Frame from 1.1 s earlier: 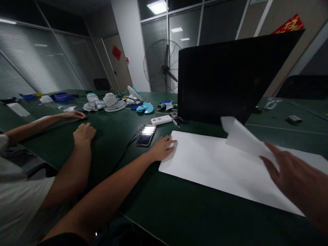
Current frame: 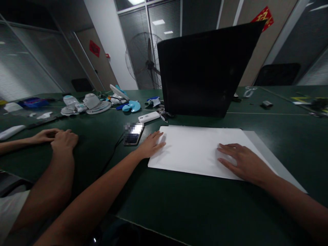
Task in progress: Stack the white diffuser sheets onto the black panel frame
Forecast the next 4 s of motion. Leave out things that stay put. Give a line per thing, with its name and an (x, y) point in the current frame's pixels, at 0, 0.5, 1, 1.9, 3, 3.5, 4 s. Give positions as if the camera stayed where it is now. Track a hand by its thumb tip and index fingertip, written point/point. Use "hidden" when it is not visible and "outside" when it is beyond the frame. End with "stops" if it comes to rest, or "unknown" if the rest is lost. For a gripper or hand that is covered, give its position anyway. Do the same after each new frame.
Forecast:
translucent white diffuser sheet: (218, 152) (204, 152) (204, 152) (219, 146) (239, 162) (287, 182) (309, 167)
left hand: (165, 144)/(163, 133) (162, 143)/(164, 136) (164, 144)/(162, 134) (161, 145)/(162, 135) (182, 170)/(188, 170) (213, 174)/(216, 170) (247, 169)/(252, 166)
right hand: (220, 159)/(217, 149) (237, 146)/(240, 139) (239, 145)/(245, 139) unknown

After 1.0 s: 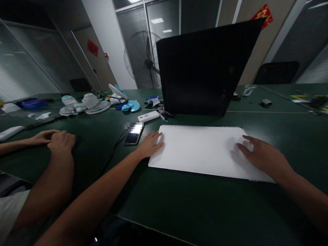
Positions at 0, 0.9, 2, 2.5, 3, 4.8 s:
black panel frame: hidden hidden hidden (256, 213) hidden (208, 151)
translucent white diffuser sheet: (204, 151) (219, 144) (238, 160) (286, 180) (308, 164) (321, 136)
left hand: (164, 143)/(162, 134) (161, 144)/(162, 134) (182, 169)/(188, 168) (213, 172)/(216, 169) (247, 167)/(252, 164) (179, 175)/(184, 162)

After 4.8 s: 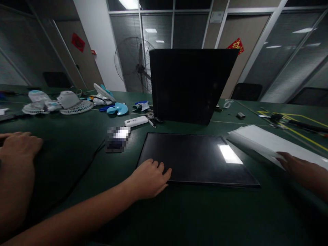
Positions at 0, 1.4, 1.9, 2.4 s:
glossy white sheet: hidden (284, 150) (275, 144) hidden
translucent white diffuser sheet: (279, 146) (193, 158) stops
left hand: (166, 184)/(171, 170) (150, 152)/(151, 143) (150, 151)/(151, 143) (147, 145)/(150, 140)
right hand: (281, 162)/(280, 156) (264, 152)/(276, 150) (270, 155)/(275, 150) unknown

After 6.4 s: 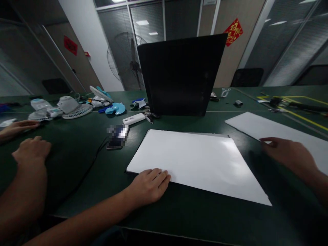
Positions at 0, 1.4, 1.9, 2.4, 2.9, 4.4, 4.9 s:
translucent white diffuser sheet: hidden (192, 158) (182, 158) (182, 158) (182, 158) hidden hidden
translucent white diffuser sheet: hidden (279, 143) (285, 138) (245, 145) (185, 154) (189, 155) (185, 156)
left hand: (166, 180)/(169, 177) (167, 179)/(170, 178) (159, 174)/(160, 173) (162, 173)/(168, 169) (166, 177)/(171, 173) (157, 163)/(144, 144) (152, 160)/(148, 152)

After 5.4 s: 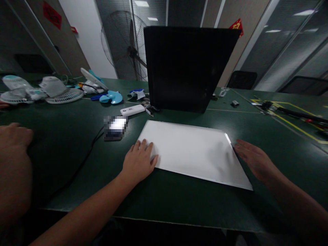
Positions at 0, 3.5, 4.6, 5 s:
black panel frame: hidden (195, 152) (189, 146) (189, 146)
translucent white diffuser sheet: (187, 150) (263, 132) (188, 144) (188, 144)
left hand: (156, 155)/(152, 144) (173, 173)/(186, 162) (174, 164)/(178, 159) (172, 166)/(177, 158)
right hand: (238, 146)/(237, 140) (266, 146)/(263, 141) (246, 135)/(252, 129) (248, 134)/(253, 133)

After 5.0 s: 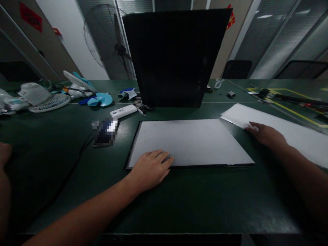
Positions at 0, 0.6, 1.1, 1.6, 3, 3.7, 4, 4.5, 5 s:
glossy white sheet: hidden (280, 129) (280, 129) (280, 129) (280, 129) (281, 133) (275, 126) (187, 129) (165, 137)
translucent white diffuser sheet: (277, 131) (248, 138) (198, 142) (182, 140) (183, 141) stops
left hand: (167, 169)/(172, 159) (169, 166)/(177, 158) (168, 168)/(176, 154) (164, 166)/(170, 152) (151, 143)/(141, 133) (151, 144)/(143, 134) (148, 140)/(141, 132) (135, 131)/(139, 128) (134, 134)/(139, 129)
right hand: (246, 125)/(252, 124) (223, 137)/(218, 132) (190, 161)/(182, 156) (176, 163)/(171, 158) (217, 129)/(226, 133) (245, 128)/(251, 126) (256, 121)/(263, 118) (189, 144)/(188, 133) (172, 161)/(171, 148)

